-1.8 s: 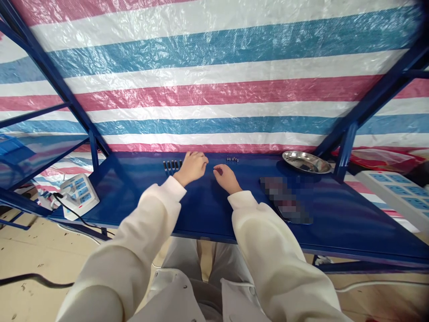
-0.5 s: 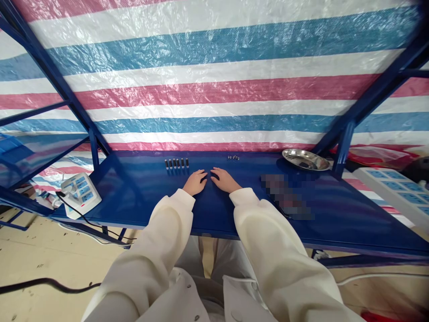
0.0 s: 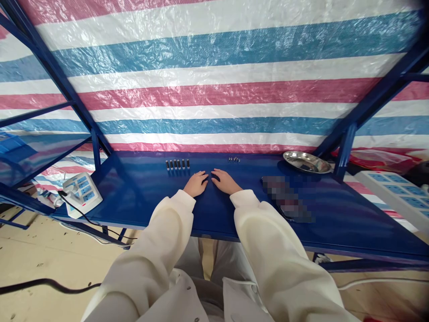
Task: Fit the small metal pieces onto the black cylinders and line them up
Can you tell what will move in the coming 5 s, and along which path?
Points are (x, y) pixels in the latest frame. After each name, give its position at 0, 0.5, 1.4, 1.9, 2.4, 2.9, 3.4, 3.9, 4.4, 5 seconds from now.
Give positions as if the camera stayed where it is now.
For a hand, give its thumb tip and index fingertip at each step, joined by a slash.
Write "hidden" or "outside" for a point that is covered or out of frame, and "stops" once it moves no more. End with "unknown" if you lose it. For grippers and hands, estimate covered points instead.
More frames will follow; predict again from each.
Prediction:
small clear vial: (188, 166) (188, 166) (202, 166) (210, 166) (212, 167) (213, 166) (210, 164) (205, 169) (207, 171) (210, 173)
black cylindrical cap: (188, 162) (188, 162) (198, 164) (205, 166) (207, 167) (206, 166) (202, 167) (200, 169) (203, 170) (206, 173)
left hand: (207, 181)/(209, 175) (207, 181)/(210, 176) (189, 163)/(190, 162) (205, 164)/(204, 165) (210, 168)/(207, 166) (204, 162)/(203, 169) (208, 166)/(206, 168) (204, 164)/(202, 165) (206, 165)/(206, 166) (209, 168)/(211, 171)
right hand: (212, 179)/(210, 172) (212, 179)/(210, 172) (212, 179)/(209, 173) (214, 166)/(210, 169) (216, 164)/(219, 175) (218, 163)/(218, 173) (218, 163)/(216, 168) (206, 173)/(208, 178) stops

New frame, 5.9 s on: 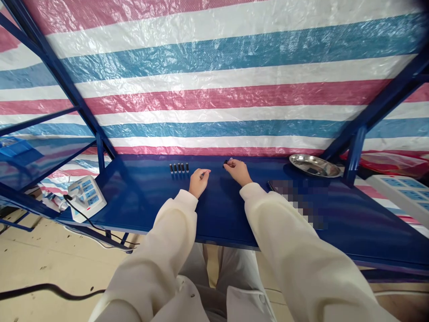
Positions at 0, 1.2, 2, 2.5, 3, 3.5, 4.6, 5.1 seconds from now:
small clear vial: (187, 170) (187, 170) (187, 170) (196, 167) (205, 164) (213, 174) (220, 174) (219, 175)
black cylindrical cap: (187, 165) (187, 165) (187, 165) (193, 164) (200, 163) (209, 172) (215, 174) (215, 175)
left hand: (209, 171)/(212, 172) (211, 176)/(216, 176) (205, 171)/(209, 168) (187, 165)/(188, 163) (200, 161)/(201, 161) (211, 171)/(211, 172) (214, 173)/(212, 173) (211, 172)/(212, 177)
right hand: (224, 166)/(227, 168) (228, 166)/(227, 165) (228, 166)/(226, 165) (219, 174)/(215, 172) (218, 171)/(216, 171) (223, 167)/(223, 178) stops

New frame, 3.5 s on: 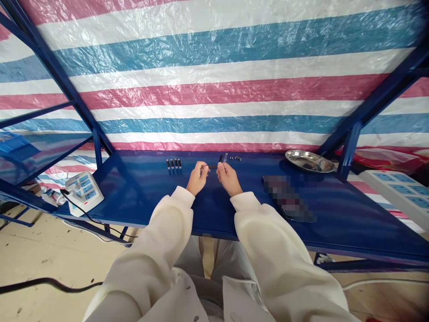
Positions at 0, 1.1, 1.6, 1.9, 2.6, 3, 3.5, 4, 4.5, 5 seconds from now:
left hand: (208, 166)/(208, 168) (210, 168)/(209, 168) (207, 168)/(208, 173) (205, 166)/(205, 177) (208, 168)/(209, 169) (206, 165)/(206, 177) (203, 163)/(203, 178) (202, 162)/(201, 167) (209, 168)/(208, 171) (208, 167)/(208, 171)

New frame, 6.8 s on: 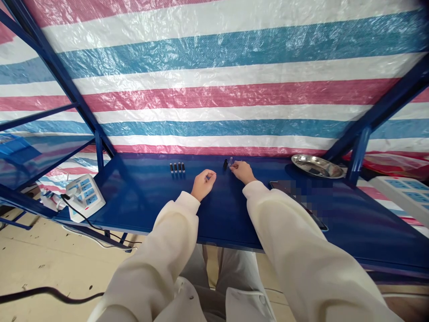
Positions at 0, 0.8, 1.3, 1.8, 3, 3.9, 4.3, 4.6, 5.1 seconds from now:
small clear vial: (184, 169) (184, 169) (184, 169) (184, 169) (197, 167) (223, 176) stops
black cylindrical cap: (183, 165) (183, 165) (183, 165) (183, 165) (193, 164) (218, 176) stops
left hand: (215, 175)/(216, 176) (213, 175)/(215, 176) (213, 174)/(214, 175) (212, 174)/(214, 175) (193, 162)/(194, 163) (215, 176)/(216, 174) (212, 172)/(212, 179) (211, 171)/(212, 181) (214, 173)/(215, 174)

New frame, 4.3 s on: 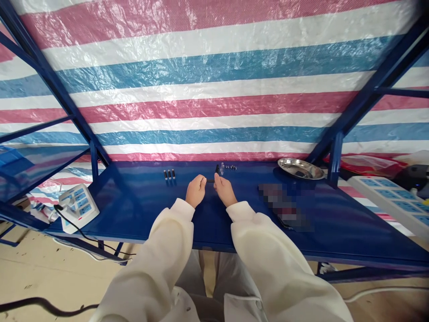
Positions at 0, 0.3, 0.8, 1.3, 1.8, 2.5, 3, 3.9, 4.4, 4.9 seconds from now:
small clear vial: (213, 182) (213, 182) (215, 182) (215, 182) (212, 183) (211, 180) (212, 180) (212, 174) (212, 183) (223, 174)
black cylindrical cap: (209, 182) (209, 182) (211, 182) (211, 181) (208, 182) (206, 180) (206, 181) (202, 180) (208, 182) (220, 174)
left hand: (205, 178)/(206, 185) (204, 177)/(205, 187) (206, 178)/(208, 180) (206, 180)/(207, 182) (203, 178)/(204, 184) (201, 176)/(203, 182) (203, 177)/(203, 181) (200, 175)/(200, 177) (207, 182)/(207, 181) (202, 181)/(205, 179)
right hand: (215, 173)/(216, 187) (215, 173)/(216, 187) (218, 172)/(218, 186) (218, 173)/(218, 186) (215, 175)/(215, 184) (213, 176)/(211, 178) (216, 174)/(215, 180) (212, 179)/(211, 179) (207, 185)/(208, 187) (221, 175)/(222, 177)

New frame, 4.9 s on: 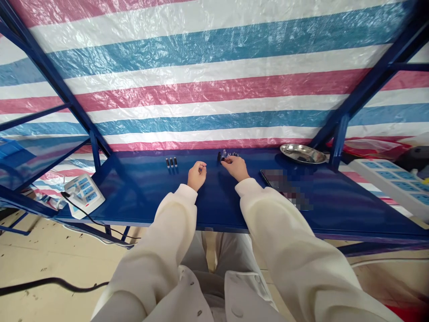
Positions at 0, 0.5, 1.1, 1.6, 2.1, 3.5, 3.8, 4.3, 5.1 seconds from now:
small vial with black cap: (175, 162) (175, 162) (175, 162) (175, 162) (175, 162) (175, 162) (175, 161) (193, 159) (212, 168)
left hand: (204, 168)/(206, 166) (204, 168)/(207, 167) (205, 169)/(207, 167) (205, 169)/(207, 167) (204, 168)/(207, 167) (175, 160)/(178, 158) (175, 160)/(177, 161) (189, 156)/(190, 157) (208, 169)/(209, 168)
right hand: (222, 162)/(224, 164) (221, 162)/(222, 163) (225, 163)/(224, 164) (224, 163)/(224, 166) (229, 165)/(231, 163) (209, 174)/(205, 173) (209, 174)/(205, 173) (209, 168)/(207, 169) (219, 160)/(218, 171)

